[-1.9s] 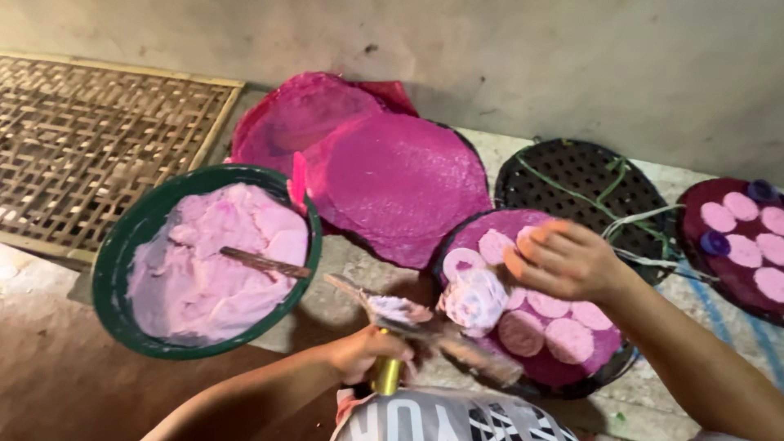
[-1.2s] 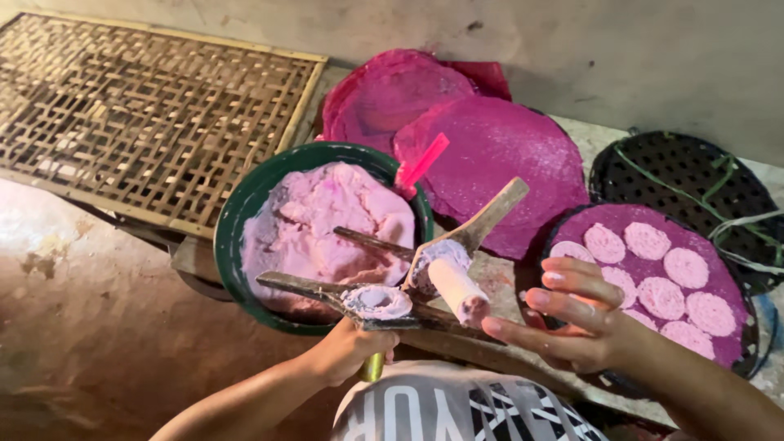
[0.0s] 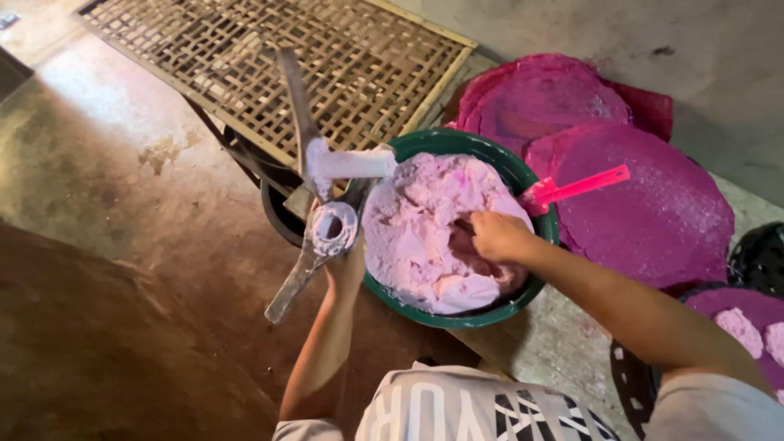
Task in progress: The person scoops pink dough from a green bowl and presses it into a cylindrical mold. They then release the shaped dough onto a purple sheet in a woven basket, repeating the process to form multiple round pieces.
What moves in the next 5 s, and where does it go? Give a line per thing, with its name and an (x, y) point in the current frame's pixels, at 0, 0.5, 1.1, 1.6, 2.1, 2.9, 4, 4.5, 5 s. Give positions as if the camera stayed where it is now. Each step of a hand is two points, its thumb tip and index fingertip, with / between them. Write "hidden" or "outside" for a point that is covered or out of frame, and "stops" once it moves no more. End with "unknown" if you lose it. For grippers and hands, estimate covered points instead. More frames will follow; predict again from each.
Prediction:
wooden-handled mold with brass cylinder: (331, 233) (394, 238) (377, 214) (391, 206) (400, 238) (395, 243) (387, 216) (352, 222) (408, 243)
wooden-handled white plunger: (323, 164) (438, 188) (393, 140) (403, 128) (466, 204) (452, 184) (395, 127) (410, 160) (457, 182)
wooden-handled dough knife: (466, 225) (507, 233) (453, 256) (457, 250) (517, 250) (590, 260) (455, 244) (553, 183) (483, 216)
left hand: (362, 229)/(354, 223) (413, 235)/(409, 197) (394, 201)/(365, 161) (404, 210)/(385, 155) (419, 227)/(429, 221) (426, 222)/(422, 192) (402, 202)/(389, 172) (371, 250)/(384, 221) (434, 277)/(452, 246)
right hand: (473, 237)/(479, 224) (459, 258)/(452, 241) (458, 287)/(451, 237) (485, 270)/(469, 241) (473, 259)/(468, 239) (548, 269)/(541, 257) (471, 262)/(463, 236) (532, 197)/(514, 161) (531, 232)/(538, 168)

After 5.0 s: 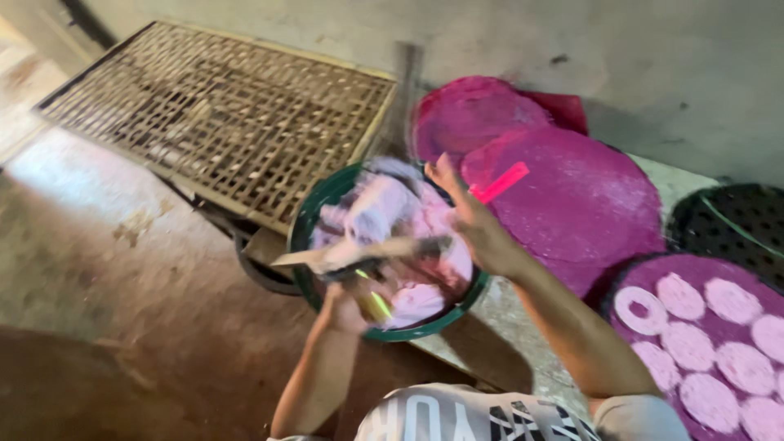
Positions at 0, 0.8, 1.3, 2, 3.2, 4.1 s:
wooden-handled mold with brass cylinder: (349, 258) (615, 384) (725, 348) (683, 307) outside (622, 204)
wooden-handled white plunger: (385, 194) (645, 369) outside (720, 297) outside (583, 205)
wooden-handled dough knife: (432, 219) (366, 272) (366, 272) (366, 272) (366, 272) hidden
white plastic ring: (639, 310) (639, 310) (639, 310) (639, 310) (648, 307) (585, 330)
left hand: (378, 286)/(393, 253) (681, 433)/(692, 393) (698, 206)/outside (646, 190)/(674, 201) (648, 332)/(662, 264) (636, 349)/(641, 323)
right hand: (451, 226)/(448, 167) (745, 417)/(773, 345) outside/(778, 393) (774, 315)/(755, 362) outside outside

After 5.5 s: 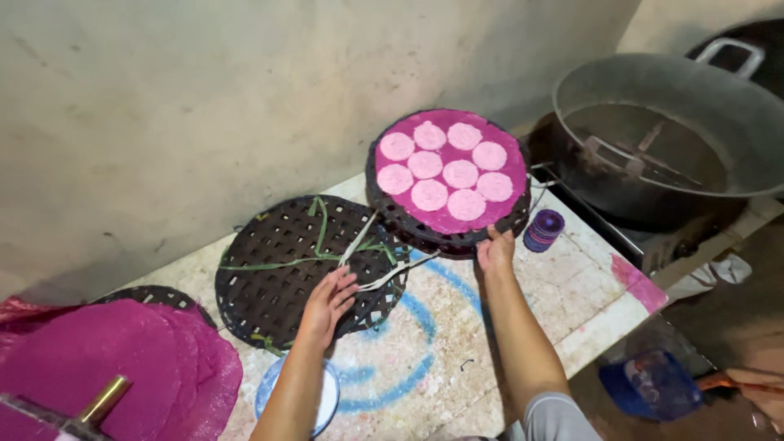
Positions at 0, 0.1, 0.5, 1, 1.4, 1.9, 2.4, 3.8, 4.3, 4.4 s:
black woven tray with green string: (311, 269) (311, 269) (311, 269) (311, 269) (311, 269) (311, 269) (311, 269) (255, 287) (280, 403) (285, 414)
small blue plastic cup: hidden hidden hidden hidden hidden hidden (404, 129) (506, 191) stops
left hand: (331, 279)/(345, 270) (322, 289)/(336, 280) (303, 329)/(314, 318) (270, 377)/(281, 359) (290, 367)/(300, 351) (342, 342)/(349, 326) (342, 350)/(344, 334) (161, 324)/(155, 320) outside outside
right hand: (488, 218)/(498, 208) (491, 218)/(500, 207) (489, 228)/(496, 219) (507, 233)/(527, 213) (522, 232)/(544, 208) (397, 224)/(398, 193) (397, 145)/(404, 118) (374, 340)/(369, 330) (373, 394)/(375, 370) (376, 400)/(379, 377)

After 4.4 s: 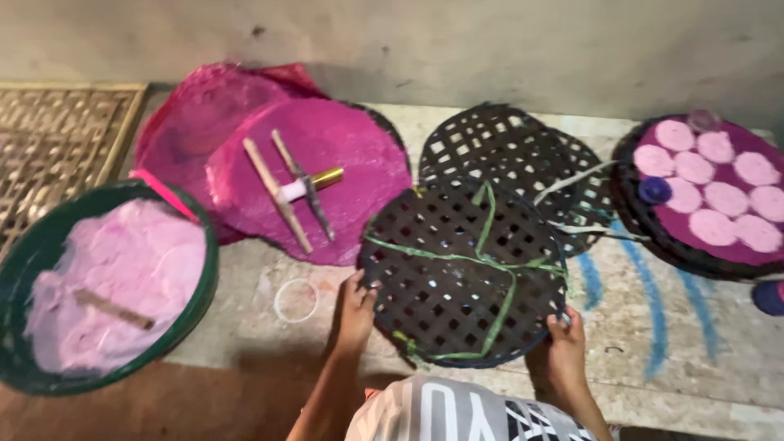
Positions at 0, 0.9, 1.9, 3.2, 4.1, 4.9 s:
wooden-handled mold with brass cylinder: (307, 184) (311, 196) (437, 296) (413, 302) (402, 259) (399, 251)
wooden-handled white plunger: (281, 195) (285, 196) (446, 246) (451, 280) (434, 253) (431, 246)
black woven tray with green string: (463, 269) (447, 260) stops
round purple mesh sheet: (306, 180) (316, 175) (445, 239) stops
left hand: (373, 289)/(365, 268) (284, 215)/(255, 195) (437, 296)/(407, 240) (306, 207)/(369, 188) (330, 207)/(343, 207) (335, 198)/(346, 201)
right hand: (552, 316)/(560, 301) (350, 169)/(349, 153) (414, 341)/(449, 272) (470, 286)/(452, 322) (428, 252)/(452, 276) (427, 247)/(452, 280)

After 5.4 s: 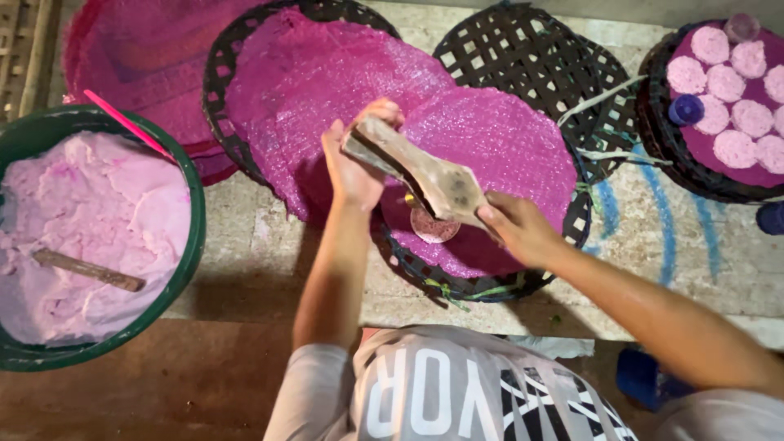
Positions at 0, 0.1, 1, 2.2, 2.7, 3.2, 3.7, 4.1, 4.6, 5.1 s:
wooden-handled mold with brass cylinder: (414, 186) (446, 181) (457, 280) outside outside outside outside (43, 334) (39, 313) outside
wooden-handled white plunger: (451, 189) (490, 193) (497, 319) outside outside outside outside (42, 246) (18, 221) outside
wooden-handled dough knife: (88, 269) (88, 269) (88, 269) (88, 269) outside (43, 218) (87, 232) (170, 225) (190, 225) (190, 254)
left hand: (354, 127)/(384, 124) (408, 199)/(400, 153) (464, 319)/(486, 272) outside outside outside outside (58, 310)/(28, 283) (53, 293)/outside outside
right hand: (484, 206)/(484, 221) (522, 226)/(498, 229) (547, 374)/(556, 300) outside (6, 192)/(22, 180) (19, 266)/outside (55, 263)/(27, 267) (76, 318)/(45, 306) (83, 309)/(65, 296) (171, 282)/(115, 261)

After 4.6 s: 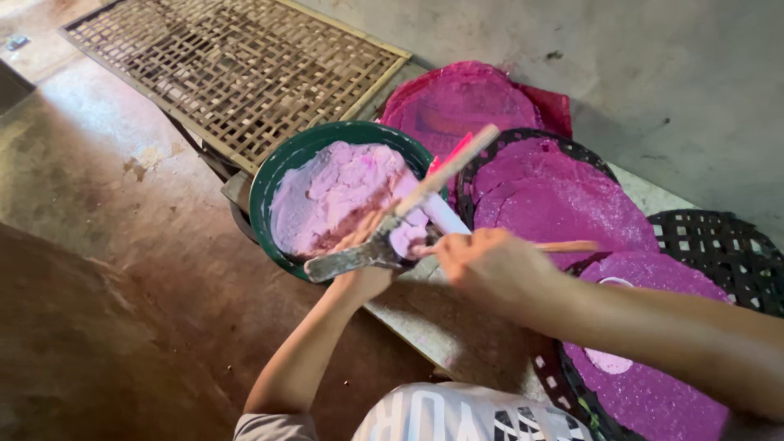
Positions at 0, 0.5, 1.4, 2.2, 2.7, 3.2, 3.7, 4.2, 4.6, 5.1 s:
wooden-handled mold with brass cylinder: (392, 245) (364, 217) (390, 253) (341, 228) (289, 199) (494, 319) (652, 384) (671, 417) (705, 365) outside
wooden-handled white plunger: (429, 194) (370, 150) (435, 206) (332, 160) (288, 130) (710, 302) outside outside outside outside
wooden-handled dough knife: (502, 249) (446, 266) (498, 250) (424, 224) (429, 224) (360, 209) stops
black woven tray with green string: (643, 355) (643, 355) (643, 355) (643, 355) (643, 355) (643, 355) (643, 355) (643, 355) (669, 373) (656, 378)
round purple mesh sheet: (655, 349) (655, 349) (655, 349) (655, 349) (655, 349) (655, 349) (655, 349) (655, 349) (683, 355) (663, 361)
left hand: (406, 239)/(393, 204) (378, 197)/(356, 168) (408, 246)/(404, 210) (361, 218)/(333, 192) (324, 207)/(318, 196) (522, 334)/(530, 303) (684, 407)/(681, 382) outside/(727, 437) (645, 334)/(667, 305) (598, 346)/(609, 316)
right hand: (466, 258)/(462, 245) (464, 275)/(450, 242) (457, 268)/(450, 250) (442, 242)/(426, 214) (435, 233)/(417, 204) (747, 264)/(759, 179) outside outside outside outside

